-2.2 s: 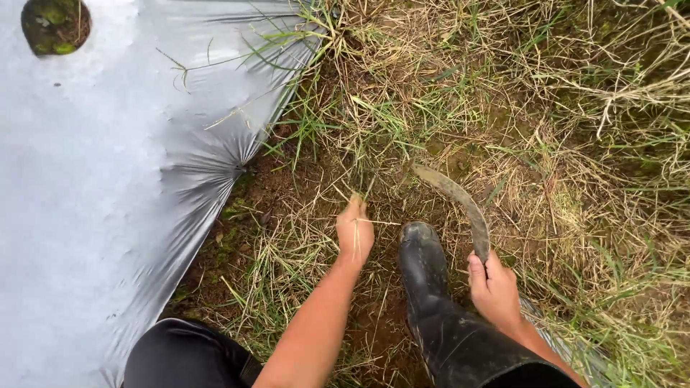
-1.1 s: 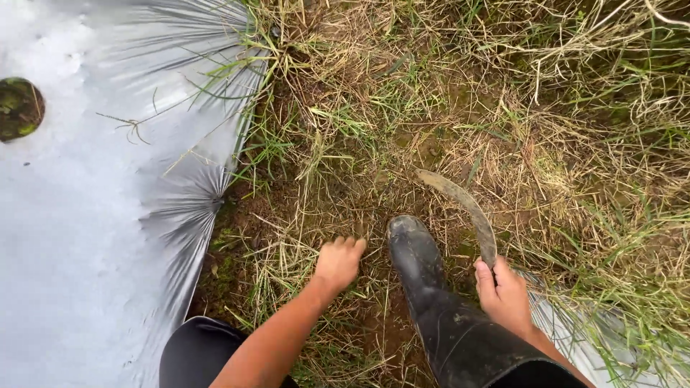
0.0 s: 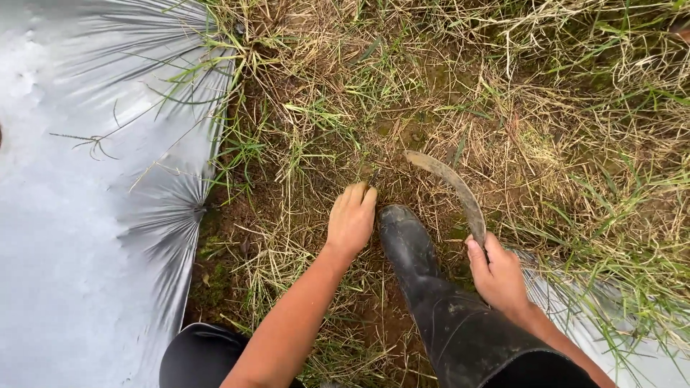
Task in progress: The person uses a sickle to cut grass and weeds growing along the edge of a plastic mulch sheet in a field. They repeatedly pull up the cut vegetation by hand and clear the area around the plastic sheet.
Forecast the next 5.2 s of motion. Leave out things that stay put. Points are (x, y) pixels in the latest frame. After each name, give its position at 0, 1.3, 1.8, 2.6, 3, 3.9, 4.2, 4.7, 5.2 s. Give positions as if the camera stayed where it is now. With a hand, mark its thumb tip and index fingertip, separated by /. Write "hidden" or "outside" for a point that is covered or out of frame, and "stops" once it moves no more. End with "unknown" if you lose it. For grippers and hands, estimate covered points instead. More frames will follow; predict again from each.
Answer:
curved metal sickle: (472, 210) (483, 176) (461, 204) (410, 162) (396, 164) (386, 167) stops
left hand: (372, 204)/(373, 192) (358, 169)/(357, 179) (351, 229)/(342, 203) (349, 159)/(337, 140) (317, 158)/(321, 161) (319, 163)/(323, 164) (313, 173)/(318, 171) (339, 206)/(331, 218) (284, 196)/(282, 181)
right hand: (473, 244)/(468, 249) (470, 209)/(465, 216) (460, 240)/(461, 245) (411, 198)/(412, 202) (398, 197)/(398, 202) (394, 201)/(395, 207) (399, 204)/(399, 214) (394, 207)/(395, 223) (395, 204)/(393, 217)

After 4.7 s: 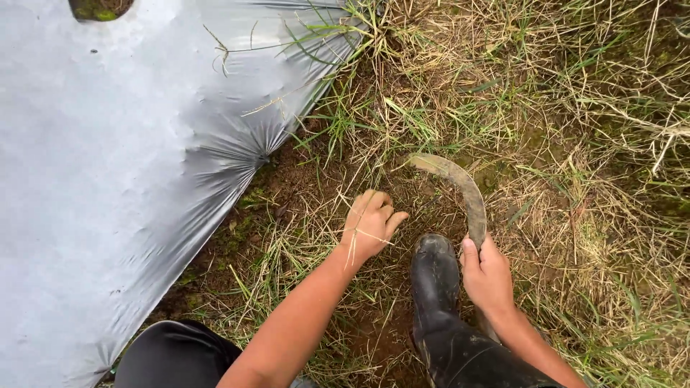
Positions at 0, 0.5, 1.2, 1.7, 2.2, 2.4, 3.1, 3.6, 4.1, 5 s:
curved metal sickle: (474, 207) (476, 204) (487, 188) (430, 166) (418, 168) (417, 178) (420, 184) (404, 179) (409, 174) (412, 179)
left hand: (406, 216)/(388, 222) (347, 181)/(352, 167) (380, 158)/(351, 156) (340, 169)/(354, 177) (334, 168)/(346, 170) (337, 175)/(345, 176) (330, 192)/(332, 198) (322, 193)/(320, 191) (316, 197)/(315, 194) (330, 223)/(332, 228)
right hand: (468, 240)/(459, 255) (470, 238)/(460, 249) (482, 227)/(474, 228) (445, 189)/(438, 189) (435, 192)/(431, 193) (431, 193)/(430, 193) (431, 207)/(434, 214) (413, 200)/(419, 206) (410, 201)/(411, 211) (421, 207)/(424, 210)

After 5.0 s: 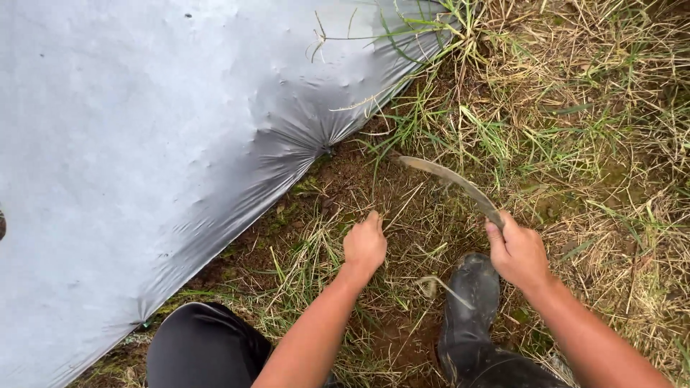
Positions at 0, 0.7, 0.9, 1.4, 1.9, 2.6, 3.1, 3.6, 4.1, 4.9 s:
curved metal sickle: (479, 197) (550, 166) (520, 152) (471, 135) (470, 144) (474, 154) (460, 174) (526, 177) (502, 165) (491, 171)
left hand: (381, 225)/(380, 229) (384, 145)/(378, 158) (378, 149)/(379, 163) (375, 156)/(377, 168) (375, 159)/(378, 170) (380, 165)/(379, 174) (392, 199)/(388, 207) (420, 176)/(413, 161) (404, 137)/(403, 138) (400, 146)/(401, 150)
right hand: (484, 228)/(485, 231) (568, 194)/(556, 207) (532, 172)/(527, 185) (492, 150)/(485, 159) (493, 155)/(483, 156) (487, 173)/(482, 177) (477, 197)/(474, 203) (516, 209)/(506, 222) (496, 193)/(485, 202) (495, 201)/(484, 206)

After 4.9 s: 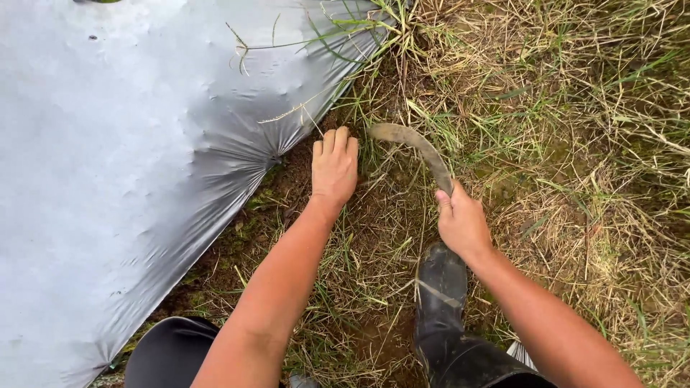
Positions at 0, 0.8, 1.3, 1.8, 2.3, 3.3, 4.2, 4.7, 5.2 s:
curved metal sickle: (436, 164) (477, 177) (478, 153) (456, 139) (435, 149) (488, 151) (455, 139) (460, 126) (454, 132)
tuft of green grass: hidden hidden hidden (351, 105) (346, 117) (366, 95) (350, 107) stops
left hand: (347, 148)/(349, 151) (356, 147)/(350, 147) (367, 136)/(357, 117) (353, 135)/(349, 137) (352, 142)/(351, 140) (375, 128)/(375, 106) (360, 123)/(355, 124) stops
right hand: (442, 194)/(433, 200) (470, 207)/(460, 222) (471, 186)/(460, 197) (454, 174)/(445, 179) (441, 182)/(437, 187) (476, 185)/(470, 194) (452, 171)/(445, 179) (460, 158)/(452, 163) (456, 162)/(449, 170)

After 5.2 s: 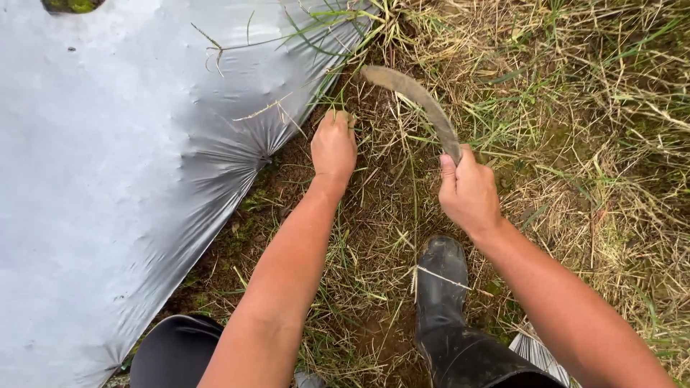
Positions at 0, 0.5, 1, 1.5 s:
curved metal sickle: (442, 126) (434, 126) (447, 123) (469, 171)
tuft of green grass: (339, 105) (341, 108) (349, 106) (391, 189)
left hand: (353, 123)/(348, 126) (353, 124)/(349, 129) (361, 145)/(357, 130) (365, 215)/(378, 217)
right hand: (445, 157)/(438, 164) (442, 157)/(439, 166) (457, 157)/(451, 169) (474, 204)/(467, 213)

